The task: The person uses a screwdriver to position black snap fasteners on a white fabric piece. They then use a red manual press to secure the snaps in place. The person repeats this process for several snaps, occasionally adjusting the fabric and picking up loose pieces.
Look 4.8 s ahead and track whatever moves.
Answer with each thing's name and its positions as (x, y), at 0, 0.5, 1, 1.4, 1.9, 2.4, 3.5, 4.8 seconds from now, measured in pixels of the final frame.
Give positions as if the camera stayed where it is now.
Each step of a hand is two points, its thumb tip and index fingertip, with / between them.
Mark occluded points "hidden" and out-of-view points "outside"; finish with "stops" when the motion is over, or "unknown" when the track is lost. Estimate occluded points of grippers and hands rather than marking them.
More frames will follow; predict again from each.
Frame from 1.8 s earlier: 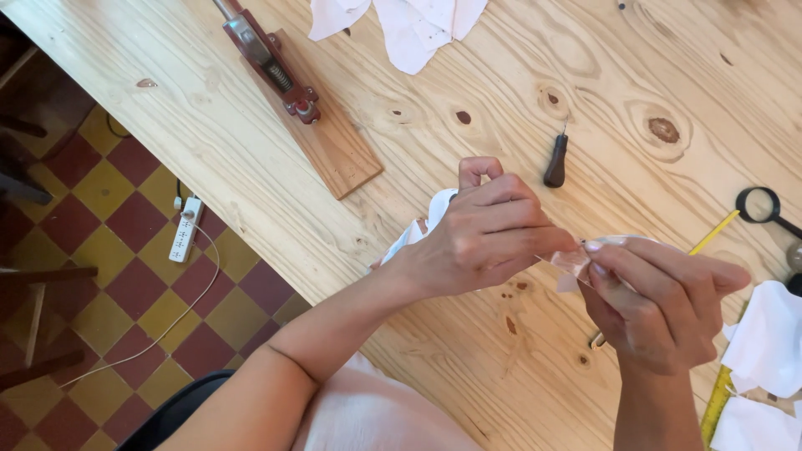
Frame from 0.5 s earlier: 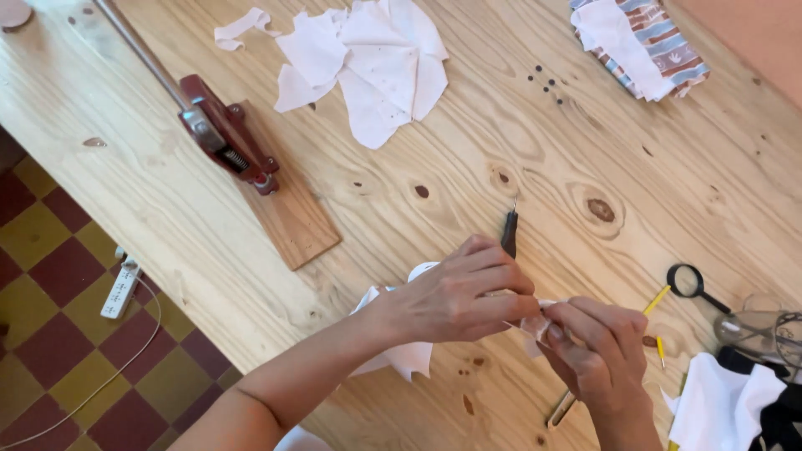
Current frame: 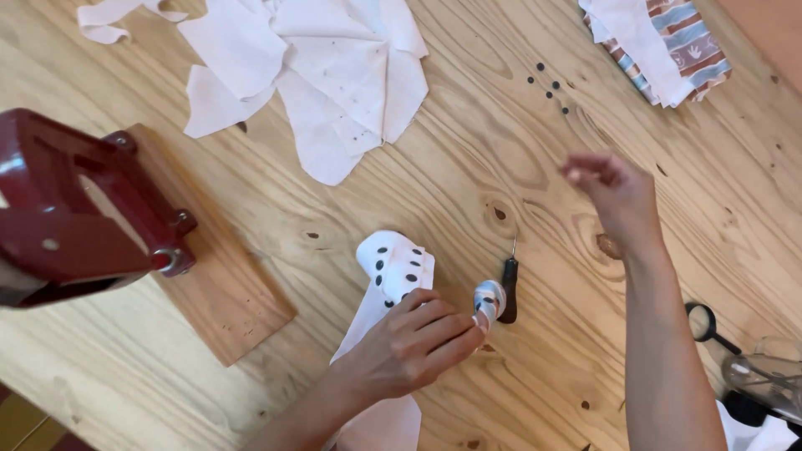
white and striped fabric piece with black snaps: (395, 307) (401, 287) (372, 367) outside hidden hidden hidden (145, 381)
small black snap fastener: (565, 110) (567, 112) (581, 225) outside hidden outside hidden (198, 275)
left hand: (475, 330)/(479, 332) (469, 319)/(467, 337) (480, 398)/(456, 430) outside unknown
right hand: (565, 180)/(567, 164) (561, 113)/(570, 109) (537, 196)/(543, 189) outside unknown

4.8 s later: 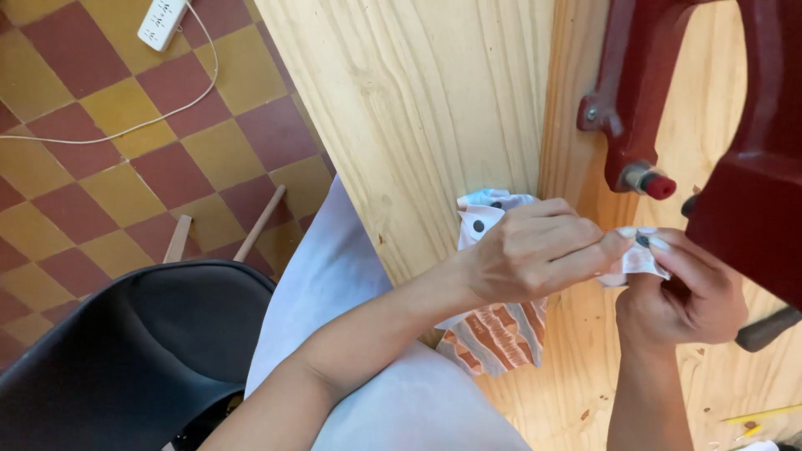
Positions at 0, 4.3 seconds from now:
white and striped fabric piece with black snaps: (499, 294) (517, 276)
small black snap fastener: (643, 239) (641, 160)
red manual snap press with lever: (714, 125) outside
left hand: (620, 248)/(621, 238) (613, 182)/(651, 143)
right hand: (638, 232)/(653, 246) outside

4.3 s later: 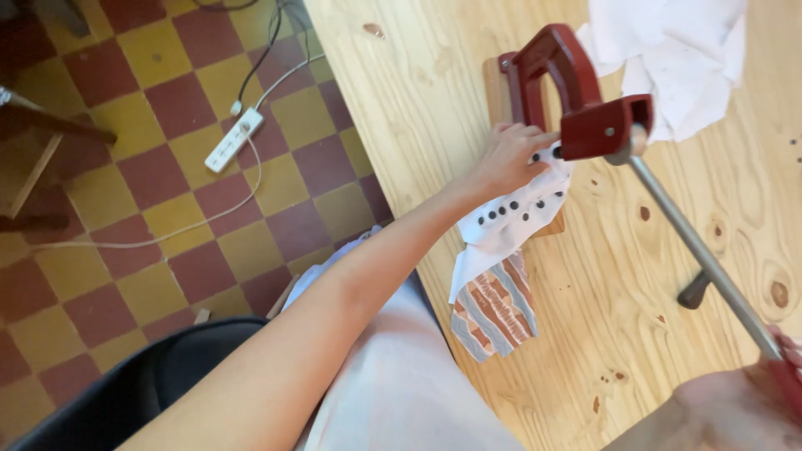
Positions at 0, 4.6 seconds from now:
white and striped fabric piece with black snaps: (508, 244) (521, 220)
red manual snap press with lever: (579, 106) (583, 137)
left hand: (547, 169)/(557, 142) (554, 104)/(565, 85)
right hand: outside/(794, 367) (642, 333)/(676, 376)

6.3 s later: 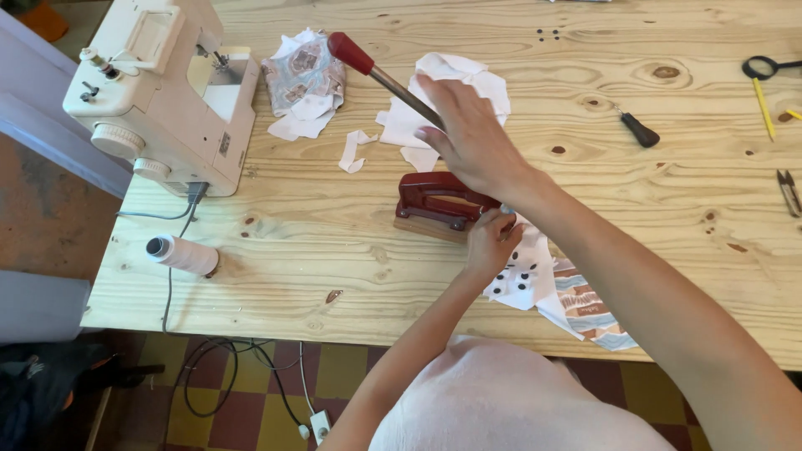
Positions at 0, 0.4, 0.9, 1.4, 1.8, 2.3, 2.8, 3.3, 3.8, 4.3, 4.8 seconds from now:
white and striped fabric piece with black snaps: (545, 282) (583, 285) (588, 292) (590, 295) (575, 300) (642, 313) (766, 317) outside (614, 222) (593, 216) (578, 217)
left hand: (518, 225)/(512, 227) (582, 229)/(585, 222) (586, 242)/(581, 253) (586, 263)/(583, 268) (566, 261)/(577, 260) (638, 283)/(627, 285) (775, 331)/(759, 322) outside/(788, 260) (555, 195)/(545, 197) (599, 174)/(599, 165) (605, 174)/(604, 163)
right hand: (424, 127)/(424, 78) (553, 254)/(540, 211) (619, 253)/(615, 262) (620, 260)/(619, 276) (675, 252)/(665, 245) (647, 298)/(673, 268) outside outside (651, 162)/(651, 156) (626, 156)/(624, 143) (631, 143)/(624, 133)

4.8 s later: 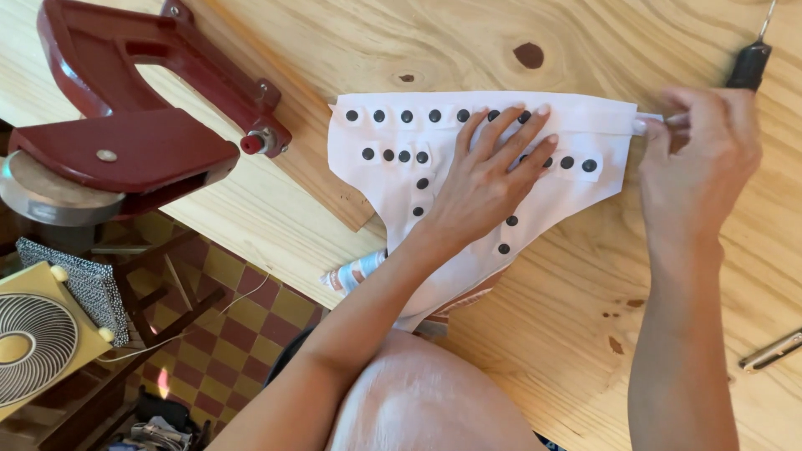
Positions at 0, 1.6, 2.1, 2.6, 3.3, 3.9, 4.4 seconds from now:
white and striped fabric piece with black snaps: (457, 188) (476, 197) (465, 212) (464, 215) (469, 211) (461, 201) (463, 195)
black-handled awl screwdriver: (748, 66) (654, 216) (635, 205) (615, 194) (622, 178) (624, 177) hidden
left hand: (544, 157)/(551, 142) (530, 118)/(566, 108) (554, 115)/(573, 126) (562, 114)/(555, 132) (576, 122)/(569, 127) (524, 115)/(560, 109) (497, 123)/(511, 130)
right hand: (666, 120)/(670, 94) (671, 251)/(670, 267) unknown

